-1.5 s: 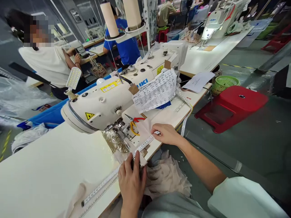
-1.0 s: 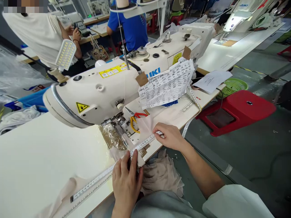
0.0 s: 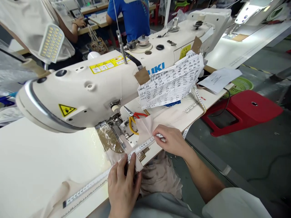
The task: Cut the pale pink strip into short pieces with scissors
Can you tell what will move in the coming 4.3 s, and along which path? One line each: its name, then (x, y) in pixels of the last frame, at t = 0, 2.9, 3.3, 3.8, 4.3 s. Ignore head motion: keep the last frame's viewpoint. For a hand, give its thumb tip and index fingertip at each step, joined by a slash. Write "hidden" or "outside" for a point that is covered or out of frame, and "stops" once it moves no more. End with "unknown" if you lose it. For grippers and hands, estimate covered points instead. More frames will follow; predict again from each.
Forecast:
white and yellow measuring tape: (148, 143) (200, 110) stops
pale pink fabric strip: (114, 159) outside outside outside outside
right hand: (157, 136)/(155, 137) outside/(104, 217) (101, 214)/(105, 211) outside/(106, 213) outside/(107, 216)

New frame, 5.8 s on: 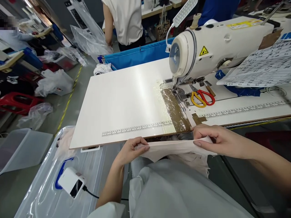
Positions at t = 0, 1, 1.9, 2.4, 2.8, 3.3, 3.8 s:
pale pink fabric strip: (173, 148) (179, 151) (165, 150) (144, 159) (141, 146) hidden hidden
left hand: (149, 147)/(147, 149) (148, 145)/(145, 146) (165, 148)/(165, 153) (138, 164)/(142, 157) (129, 156)/(125, 147) (176, 153)/(181, 151) (177, 158)/(175, 160)
right hand: (192, 141)/(202, 146) (198, 145)/(202, 150) (156, 173)/(160, 178) (164, 156)/(156, 148) (177, 146)/(174, 141) (187, 153)/(188, 153) (188, 150)/(187, 146)

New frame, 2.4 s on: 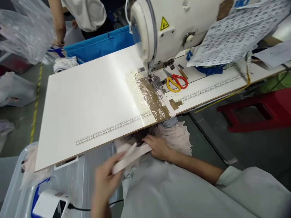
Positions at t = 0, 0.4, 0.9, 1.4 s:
pale pink fabric strip: (131, 156) (128, 143) hidden hidden
left hand: (121, 165)/(125, 157) (117, 157)/(111, 149) (162, 141)/(166, 138) (163, 145)/(163, 147)
right hand: (151, 148)/(143, 142) (162, 134)/(159, 131) (172, 138)/(173, 138) (173, 135)/(172, 132)

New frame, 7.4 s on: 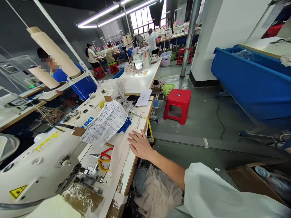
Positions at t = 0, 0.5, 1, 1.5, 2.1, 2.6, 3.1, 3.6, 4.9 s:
pale pink fabric strip: (110, 191) (109, 196) outside outside hidden hidden hidden hidden hidden
pale pink fabric strip: hidden hidden hidden hidden hidden hidden hidden (145, 205) outside
right hand: (130, 144)/(128, 141) (132, 140)/(130, 136) (131, 150)/(127, 145) (139, 197)/(134, 197) (154, 212)/(155, 211) (153, 197)/(149, 194) (148, 205)/(148, 204) (145, 198)/(146, 196) (137, 185)/(139, 180)

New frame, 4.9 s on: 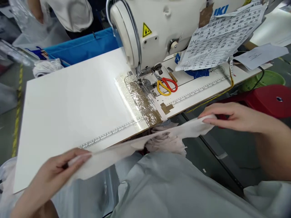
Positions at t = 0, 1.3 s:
pale pink fabric strip: (143, 142) (124, 124)
left hand: (88, 156)/(89, 158) (86, 152)/(79, 145)

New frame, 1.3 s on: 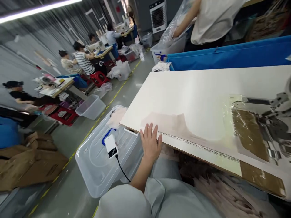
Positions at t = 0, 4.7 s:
pale pink fabric strip: (207, 144) (200, 166)
left hand: (159, 135)/(157, 126) (147, 146)/(148, 144)

